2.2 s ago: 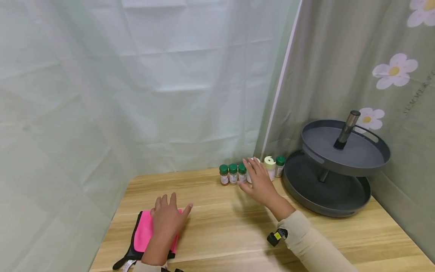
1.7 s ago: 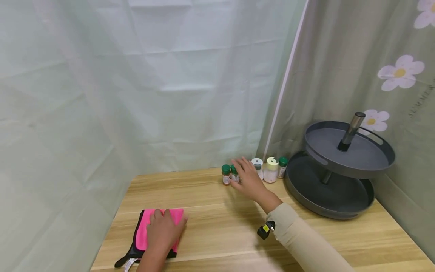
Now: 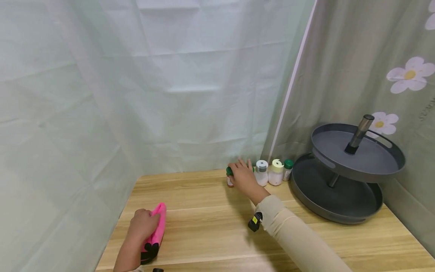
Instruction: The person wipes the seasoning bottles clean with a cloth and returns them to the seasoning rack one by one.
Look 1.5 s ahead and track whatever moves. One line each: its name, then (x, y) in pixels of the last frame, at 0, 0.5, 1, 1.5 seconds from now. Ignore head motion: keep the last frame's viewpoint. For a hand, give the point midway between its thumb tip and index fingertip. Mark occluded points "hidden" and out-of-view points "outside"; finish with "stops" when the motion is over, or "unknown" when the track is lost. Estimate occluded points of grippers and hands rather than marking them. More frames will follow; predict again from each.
left hand: (148, 218) (137, 220) (133, 222) unknown

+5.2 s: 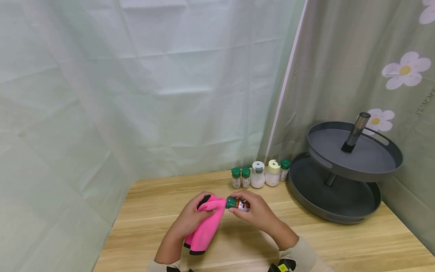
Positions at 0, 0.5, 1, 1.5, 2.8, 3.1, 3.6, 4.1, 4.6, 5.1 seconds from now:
pink cloth with black trim: (206, 224) (206, 224) (206, 223) (207, 224) (216, 217) (221, 217) (231, 227) (219, 216) (229, 223) (231, 226)
green-capped bottle of red spice: (238, 204) (236, 209) (234, 210) (237, 206) (239, 207) (241, 205) (247, 198) (241, 205) (244, 199) (246, 197)
left hand: (209, 204) (209, 204) (208, 202) (209, 205) (212, 198) (218, 200) (232, 213) (217, 198) (228, 208) (231, 210)
right hand: (221, 205) (219, 209) (218, 211) (221, 206) (228, 191) (229, 190) (240, 184) (229, 191) (236, 187) (237, 185)

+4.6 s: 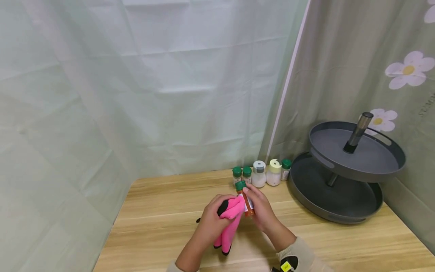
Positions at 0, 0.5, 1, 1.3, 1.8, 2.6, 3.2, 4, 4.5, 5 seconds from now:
pink cloth with black trim: (230, 223) (232, 226) (222, 214) (226, 218) (232, 226) (226, 218) (230, 223) (227, 218) (233, 226) (223, 215)
left hand: (229, 207) (232, 210) (219, 197) (223, 202) (232, 210) (224, 202) (230, 207) (225, 202) (232, 211) (220, 199)

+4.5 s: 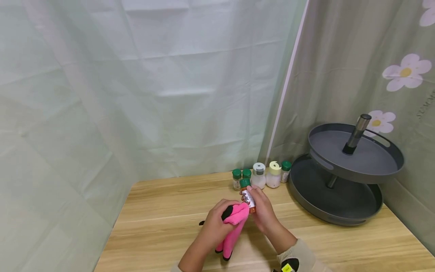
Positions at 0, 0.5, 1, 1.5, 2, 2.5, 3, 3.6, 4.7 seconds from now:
pink cloth with black trim: (233, 228) (223, 217) (228, 224) (228, 225) (221, 217) (232, 228) (231, 224) (223, 219) (228, 227)
green-capped bottle of red spice: (248, 196) (240, 203) (245, 200) (245, 200) (240, 205) (247, 195) (244, 198) (240, 197) (247, 189)
left hand: (232, 213) (220, 200) (227, 209) (228, 210) (219, 200) (231, 211) (226, 204) (215, 197) (221, 203)
right hand: (240, 188) (231, 194) (237, 191) (236, 190) (231, 195) (238, 187) (236, 190) (233, 190) (241, 184)

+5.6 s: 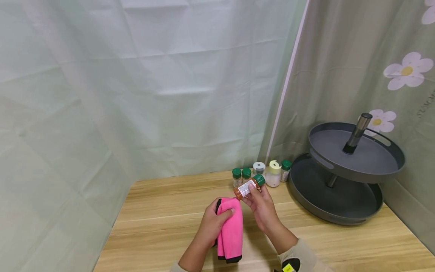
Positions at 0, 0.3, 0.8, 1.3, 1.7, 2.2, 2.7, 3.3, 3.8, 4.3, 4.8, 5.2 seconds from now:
pink cloth with black trim: (230, 230) (227, 226) (228, 226) (226, 226) (225, 226) (218, 220) (208, 220) (201, 226) stops
green-capped bottle of red spice: (249, 187) (246, 189) (248, 188) (246, 189) (246, 189) (251, 185) (270, 180) (298, 178) (309, 181) (310, 185) stops
left hand: (226, 205) (220, 202) (222, 203) (220, 202) (220, 203) (210, 198) (198, 198) (192, 204) (192, 207) stops
right hand: (243, 183) (241, 184) (242, 183) (240, 185) (240, 184) (244, 181) (262, 177) (290, 177) (302, 179) (304, 184) (305, 183) (314, 182)

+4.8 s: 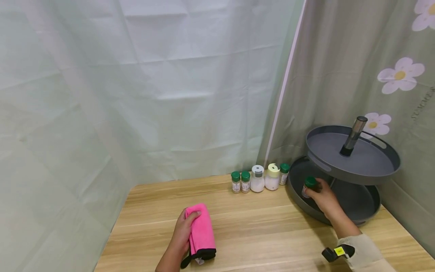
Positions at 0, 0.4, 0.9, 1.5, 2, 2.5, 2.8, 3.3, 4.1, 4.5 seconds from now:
pink cloth with black trim: (201, 233) (201, 232) (201, 232) (201, 232) (201, 232) (202, 232) (202, 231) (202, 231) (205, 227) (209, 224)
green-capped bottle of pale seasoning: (236, 182) (236, 182) (236, 182) (236, 182) (236, 182) (236, 182) (235, 181) (234, 181) (234, 187) (236, 202)
left hand: (192, 211) (192, 211) (192, 212) (192, 211) (192, 211) (192, 211) (192, 211) (192, 211) (196, 205) (202, 203)
right hand: (303, 185) (313, 184) (289, 184) (254, 182) (236, 178) (229, 177) (228, 178) (226, 177) (226, 179) (227, 193)

